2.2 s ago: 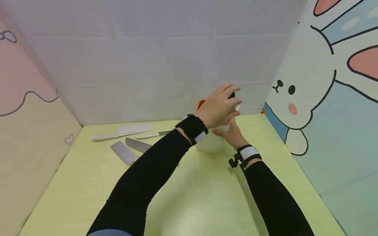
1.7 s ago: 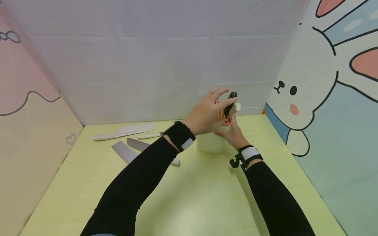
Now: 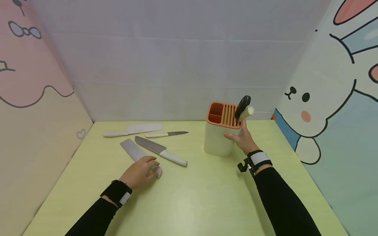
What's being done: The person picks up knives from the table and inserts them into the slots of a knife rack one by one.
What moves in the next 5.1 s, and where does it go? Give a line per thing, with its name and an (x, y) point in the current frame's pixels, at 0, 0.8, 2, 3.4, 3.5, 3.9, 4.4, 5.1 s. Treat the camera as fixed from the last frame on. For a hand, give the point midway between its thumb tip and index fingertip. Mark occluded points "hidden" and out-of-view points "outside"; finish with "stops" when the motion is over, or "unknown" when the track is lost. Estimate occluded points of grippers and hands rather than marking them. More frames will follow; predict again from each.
cleaver with pale pink handle: (138, 156) (138, 156) (141, 168) (142, 169) (142, 169) (139, 166) (138, 146) (178, 107)
left hand: (157, 169) (159, 173) (161, 182) (158, 180) (159, 179) (161, 174) (158, 153) (181, 106)

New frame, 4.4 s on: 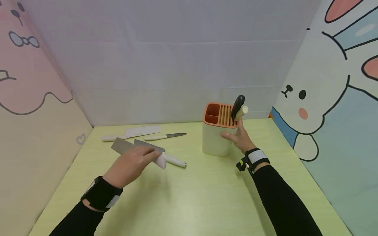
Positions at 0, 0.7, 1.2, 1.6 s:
cleaver with pale pink handle: (135, 151) (170, 112) (180, 85) (194, 74)
left hand: (155, 157) (174, 110) (183, 79) (193, 62)

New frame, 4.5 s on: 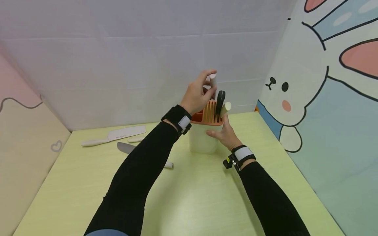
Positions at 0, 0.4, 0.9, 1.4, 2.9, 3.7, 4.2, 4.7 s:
left hand: (216, 80) (217, 86) (218, 88) (221, 89) (159, 123) (97, 139) (90, 146) (99, 143)

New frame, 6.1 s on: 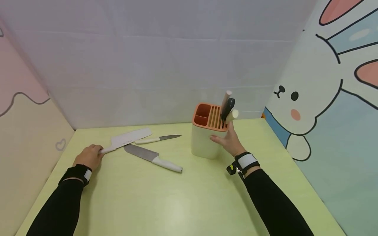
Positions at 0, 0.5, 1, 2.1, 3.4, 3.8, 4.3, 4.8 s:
all-white cleaver: (122, 140) (120, 145) (106, 156) (119, 173) (148, 180) (148, 179) (142, 174) (133, 169)
left hand: (102, 152) (100, 160) (92, 182) (133, 193) (179, 193) (177, 190) (166, 178) (155, 173)

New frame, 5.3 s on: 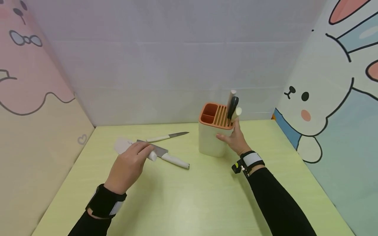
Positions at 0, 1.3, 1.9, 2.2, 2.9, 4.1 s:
all-white cleaver: (133, 149) (131, 128) (153, 105) (178, 96) (208, 95) (223, 104)
left hand: (149, 152) (119, 124) (141, 98) (164, 88) (204, 87) (227, 95)

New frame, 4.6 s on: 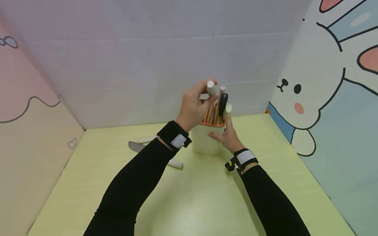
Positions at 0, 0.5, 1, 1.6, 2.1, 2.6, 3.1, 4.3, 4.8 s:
all-white cleaver: (213, 100) (214, 98) (214, 100) (214, 103) (214, 106) (216, 106) (216, 106) (215, 111) (215, 111)
left hand: (217, 91) (219, 92) (219, 96) (218, 101) (218, 105) (219, 104) (219, 104) (151, 143) (142, 158)

